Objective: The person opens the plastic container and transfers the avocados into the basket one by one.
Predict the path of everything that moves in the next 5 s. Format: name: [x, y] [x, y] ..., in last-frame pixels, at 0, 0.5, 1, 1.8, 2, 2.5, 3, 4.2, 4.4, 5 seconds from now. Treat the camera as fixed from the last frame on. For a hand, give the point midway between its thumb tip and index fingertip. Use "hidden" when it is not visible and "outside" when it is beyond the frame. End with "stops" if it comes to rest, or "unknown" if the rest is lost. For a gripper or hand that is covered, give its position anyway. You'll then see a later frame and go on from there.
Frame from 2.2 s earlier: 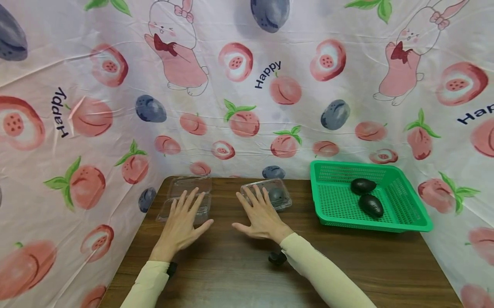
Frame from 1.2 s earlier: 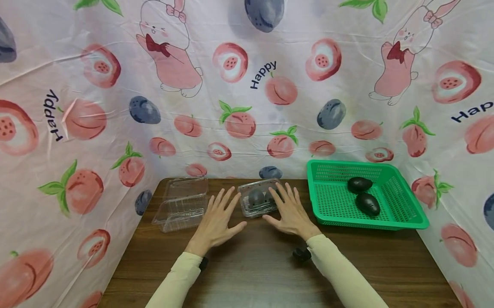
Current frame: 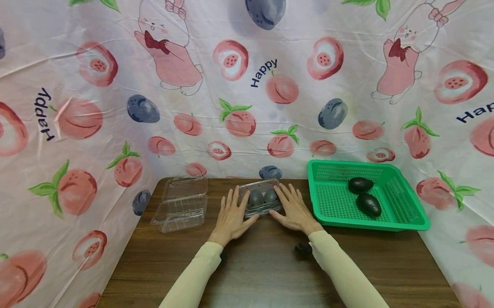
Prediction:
clear plastic clamshell container: [260, 198] [260, 199] [259, 201] [258, 211] [259, 213] [261, 223] [263, 230] stops
dark green avocado: [270, 196] [269, 198] [268, 201] [267, 212] [268, 214] [270, 224] [272, 230] stops
dark green avocado: [255, 198] [254, 198] [254, 200] [253, 209] [253, 212] [255, 222] [257, 228] stops
left hand: [245, 202] [244, 202] [243, 203] [241, 213] [241, 216] [242, 225] [244, 231] stops
right hand: [264, 198] [263, 200] [263, 202] [262, 212] [263, 215] [265, 226] [268, 233] stops

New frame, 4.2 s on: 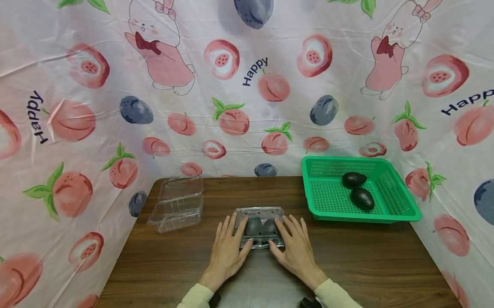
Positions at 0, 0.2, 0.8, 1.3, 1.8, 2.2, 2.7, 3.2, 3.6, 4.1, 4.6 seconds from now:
left hand: [241, 228] [241, 227] [240, 226] [240, 223] [241, 228] [240, 229] [241, 225] [241, 225] [239, 221] [239, 216] [238, 204]
right hand: [264, 230] [264, 230] [264, 229] [264, 229] [265, 229] [266, 230] [268, 229] [273, 227] [273, 232] [269, 239] [268, 239]

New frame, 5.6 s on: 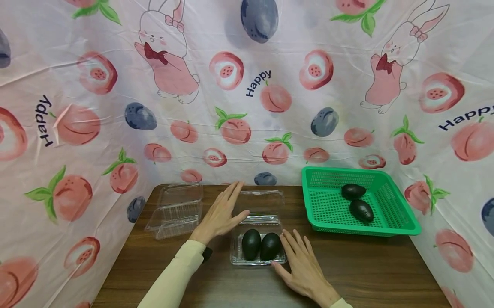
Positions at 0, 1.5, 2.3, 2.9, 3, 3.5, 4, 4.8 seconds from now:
left hand: [238, 196] [235, 205] [234, 212] [232, 218] [232, 218] [233, 225] [236, 235] [235, 242]

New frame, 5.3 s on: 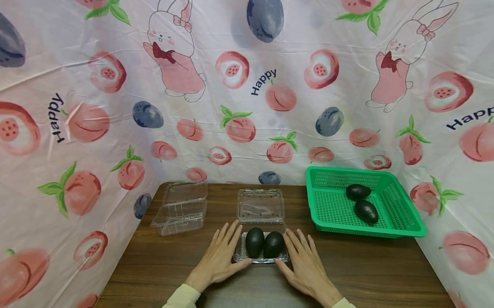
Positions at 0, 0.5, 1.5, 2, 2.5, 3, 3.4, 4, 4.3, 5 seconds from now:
right hand: [271, 246] [269, 244] [259, 242] [259, 242] [259, 241] [260, 242] [260, 244] [259, 245] [258, 247] [257, 249]

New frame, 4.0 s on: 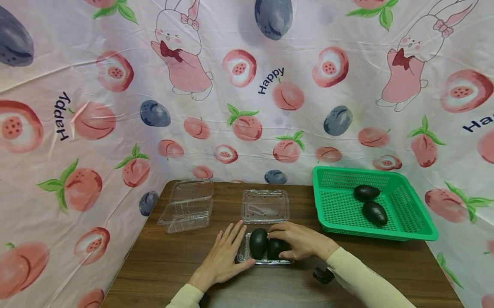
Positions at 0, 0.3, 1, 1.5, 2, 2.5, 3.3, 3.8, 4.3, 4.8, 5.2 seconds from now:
dark green avocado: [278, 247] [277, 248] [276, 249] [275, 249] [275, 249] [275, 249] [276, 245] [277, 241] [282, 233] [287, 228] [294, 223]
right hand: [265, 244] [264, 246] [263, 248] [262, 250] [262, 250] [262, 248] [263, 245] [264, 241] [268, 234] [273, 230] [280, 224]

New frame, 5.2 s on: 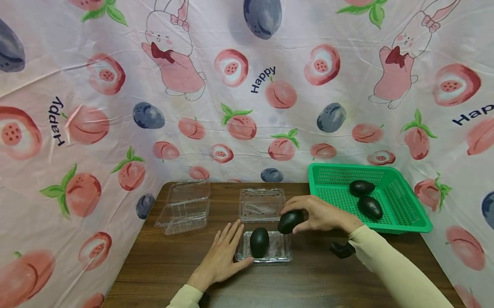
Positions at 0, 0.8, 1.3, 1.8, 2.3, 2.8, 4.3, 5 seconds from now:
dark green avocado: [291, 221] [306, 209] [315, 204] [323, 199] [330, 195] [335, 190] stops
right hand: [277, 223] [293, 211] [303, 206] [310, 200] [317, 196] [320, 192] stops

